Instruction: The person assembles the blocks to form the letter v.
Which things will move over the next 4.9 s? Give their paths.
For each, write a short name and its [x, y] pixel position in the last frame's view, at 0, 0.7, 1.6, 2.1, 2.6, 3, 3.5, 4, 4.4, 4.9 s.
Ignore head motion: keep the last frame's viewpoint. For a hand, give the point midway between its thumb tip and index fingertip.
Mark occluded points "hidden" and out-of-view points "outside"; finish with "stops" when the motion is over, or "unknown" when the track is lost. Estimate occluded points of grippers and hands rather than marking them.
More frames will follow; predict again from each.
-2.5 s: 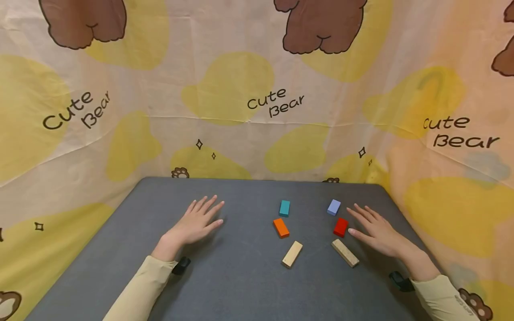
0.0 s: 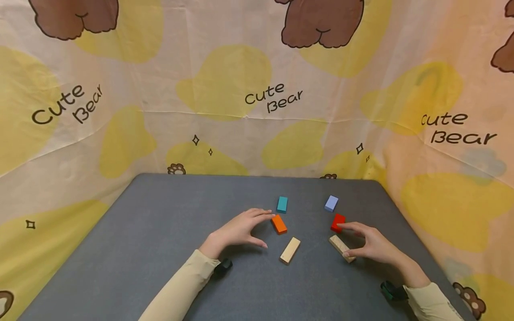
left hand: [268, 232] [277, 239] [285, 245] [288, 249] [289, 251] [289, 251] [289, 251] [289, 251] [289, 249] [291, 247]

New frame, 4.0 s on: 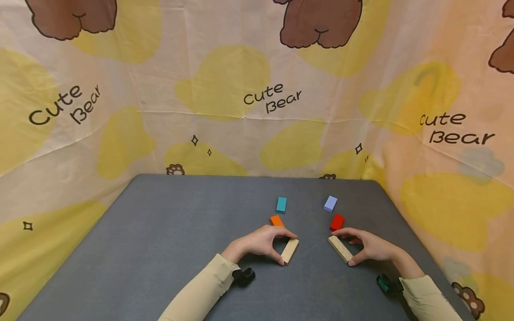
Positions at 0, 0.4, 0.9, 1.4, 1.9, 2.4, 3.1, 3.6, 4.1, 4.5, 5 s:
long plain wooden block: [290, 251] [289, 248] [291, 247] [292, 246] [293, 245] [295, 247] [297, 247] [299, 248] [301, 249] stops
left hand: [288, 252] [288, 249] [290, 247] [292, 247] [292, 246] [294, 248] [297, 249] [298, 250] [301, 252] stops

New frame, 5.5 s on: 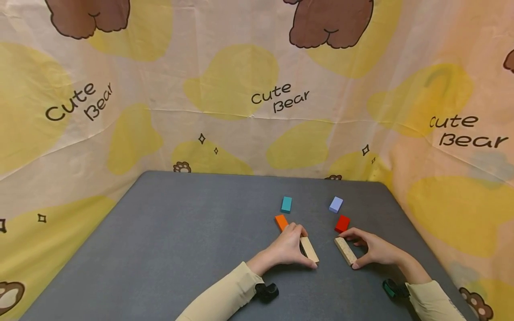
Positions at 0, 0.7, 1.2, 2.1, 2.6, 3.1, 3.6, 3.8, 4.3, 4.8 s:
long plain wooden block: [309, 250] [311, 254] [311, 256] stops

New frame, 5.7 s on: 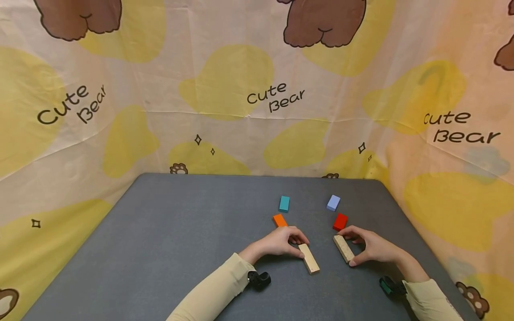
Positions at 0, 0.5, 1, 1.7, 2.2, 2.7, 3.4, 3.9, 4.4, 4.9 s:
long plain wooden block: [344, 249] [342, 247] [339, 246] [336, 246] [334, 247] [333, 247] [331, 248] stops
right hand: [342, 248] [339, 246] [337, 246] [334, 246] [333, 246] [331, 247] [328, 249] stops

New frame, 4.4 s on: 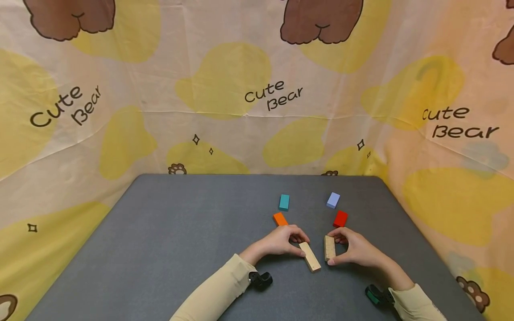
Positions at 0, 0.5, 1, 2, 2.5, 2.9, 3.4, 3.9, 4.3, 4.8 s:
right hand: [326, 248] [325, 249] [324, 251] [324, 255] [326, 253] [327, 252] [328, 252] [328, 252] [328, 250] [332, 237]

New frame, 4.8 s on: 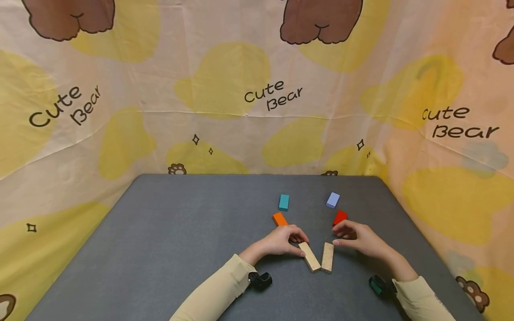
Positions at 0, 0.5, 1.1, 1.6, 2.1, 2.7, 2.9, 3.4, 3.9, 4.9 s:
right hand: [331, 238] [337, 227] [343, 220] [345, 216] [344, 217] [343, 218] [342, 219] stops

